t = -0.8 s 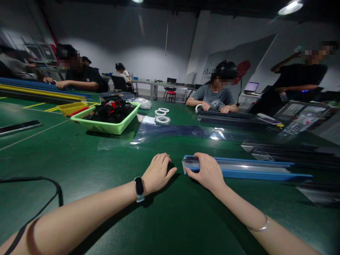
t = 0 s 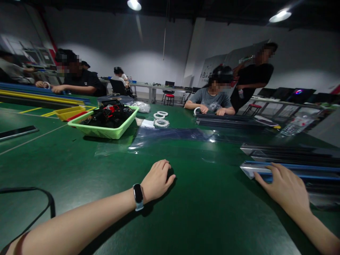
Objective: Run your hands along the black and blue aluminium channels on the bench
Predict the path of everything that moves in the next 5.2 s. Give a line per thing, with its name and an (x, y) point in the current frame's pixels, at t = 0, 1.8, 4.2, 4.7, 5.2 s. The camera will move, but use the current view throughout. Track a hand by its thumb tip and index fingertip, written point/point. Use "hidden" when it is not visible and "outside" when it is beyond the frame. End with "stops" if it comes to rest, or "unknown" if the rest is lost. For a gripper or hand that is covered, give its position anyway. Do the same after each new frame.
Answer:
blue aluminium channel: (300, 174) (315, 168) stops
right hand: (255, 174)/(263, 166) (260, 159)/(261, 161) (281, 165)/(280, 161) (267, 164)/(265, 157) (266, 165)/(268, 162)

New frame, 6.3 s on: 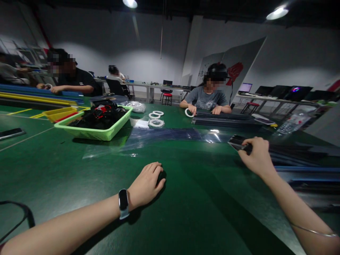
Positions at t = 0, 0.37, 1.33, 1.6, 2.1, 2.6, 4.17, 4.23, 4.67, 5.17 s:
black aluminium channel: (282, 154) (231, 167) (226, 175) (217, 173) (218, 201) (194, 219) stops
clear plastic sheet: hidden hidden hidden hidden hidden (174, 146) (173, 147) (173, 146) (173, 144) (164, 138)
left hand: (165, 180)/(165, 173) (158, 167)/(160, 168) (158, 167)/(160, 167) (154, 164)/(157, 163) (121, 143)/(123, 143) (105, 144)/(101, 144) (105, 137)/(100, 135) (105, 139)/(102, 135) (111, 137)/(108, 135) (106, 126)/(106, 123)
right hand: (241, 150)/(243, 145) (192, 189)/(185, 184) (235, 184)/(217, 162) (225, 178)/(208, 156) (217, 214)/(191, 177) (200, 244)/(181, 195) (200, 246)/(179, 192) stops

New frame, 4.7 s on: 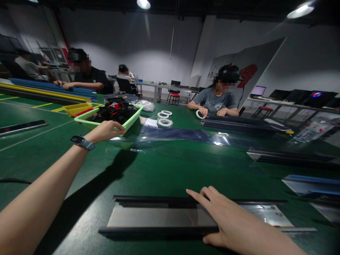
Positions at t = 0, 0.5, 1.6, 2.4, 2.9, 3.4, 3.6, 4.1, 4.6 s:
clear plastic sheet: (186, 143) (178, 137) (200, 209) (212, 224) (206, 221) (205, 212) stops
left hand: (126, 133)/(123, 131) (124, 122)/(123, 119) (103, 229)/(125, 220) outside outside outside/(158, 239) (141, 246)/(159, 230) (148, 242)/(157, 226) (150, 235)/(147, 223)
right hand: (212, 244)/(191, 191) (213, 243)/(191, 191) (217, 194)/(219, 200) (249, 234)/(261, 251) (228, 215)/(235, 233) (222, 203)/(228, 212) (223, 203)/(227, 213) (209, 252)/(193, 187) (191, 243)/(183, 189)

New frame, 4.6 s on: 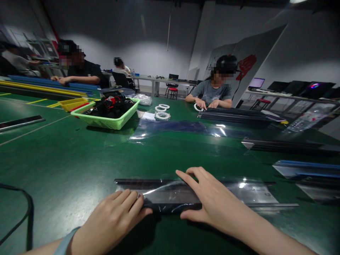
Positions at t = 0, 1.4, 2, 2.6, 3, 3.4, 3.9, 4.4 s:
black aluminium channel: (198, 197) (199, 188) (197, 188) (198, 175) (200, 170) (200, 171) (200, 170) (200, 168)
clear plastic sheet: (198, 193) (197, 185) (197, 187) (198, 173) (199, 167) (200, 168) (200, 167) (199, 165)
left hand: (147, 210)/(145, 202) (151, 198)/(153, 188) (150, 199)/(144, 195) (158, 185)/(152, 183) (154, 178)/(153, 173) stops
right hand: (185, 216)/(178, 172) (199, 202)/(196, 173) (202, 188)/(199, 173) (206, 167)/(204, 163) (208, 162)/(204, 156) (228, 158)/(223, 155) (197, 169)/(195, 166) (181, 176)/(184, 171)

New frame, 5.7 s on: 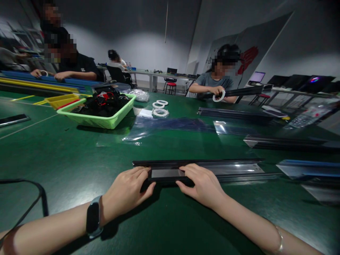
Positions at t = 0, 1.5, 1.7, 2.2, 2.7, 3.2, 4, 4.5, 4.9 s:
left hand: (152, 185)/(153, 172) (154, 186)/(145, 182) (155, 185)/(144, 182) (151, 187)/(143, 182) (130, 188)/(137, 179) (131, 187)/(140, 175) (130, 186)/(139, 176) stops
right hand: (180, 181)/(179, 171) (180, 186)/(187, 180) (179, 185)/(186, 181) (179, 186)/(185, 180) (149, 193)/(159, 181) (148, 188)/(158, 181) (150, 187)/(156, 180) (150, 187)/(164, 179) (151, 188)/(162, 182)

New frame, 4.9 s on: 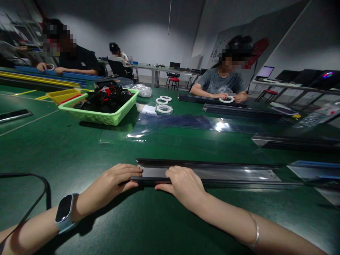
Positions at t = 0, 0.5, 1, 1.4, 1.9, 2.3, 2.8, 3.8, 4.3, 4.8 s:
black aluminium channel: (210, 174) (213, 176) (222, 179) (218, 168) (212, 161) (213, 163) (211, 159) stops
clear plastic sheet: (210, 172) (213, 174) (222, 176) (218, 166) (212, 159) (213, 160) (211, 157) stops
left hand: (135, 185)/(143, 176) (135, 185)/(143, 175) (167, 185)/(158, 174) (170, 171)/(156, 165) (172, 169)/(159, 163) (170, 169)/(160, 164) (177, 167)/(162, 163) (176, 165)/(170, 158) (176, 166)/(170, 162) (175, 165)/(167, 164)
right hand: (157, 189)/(168, 182) (158, 189)/(168, 181) (164, 182)/(165, 174) (167, 171)/(169, 165) (171, 166)/(169, 161) (172, 169)/(176, 161) (176, 165)/(177, 163) (177, 167)/(172, 153) stops

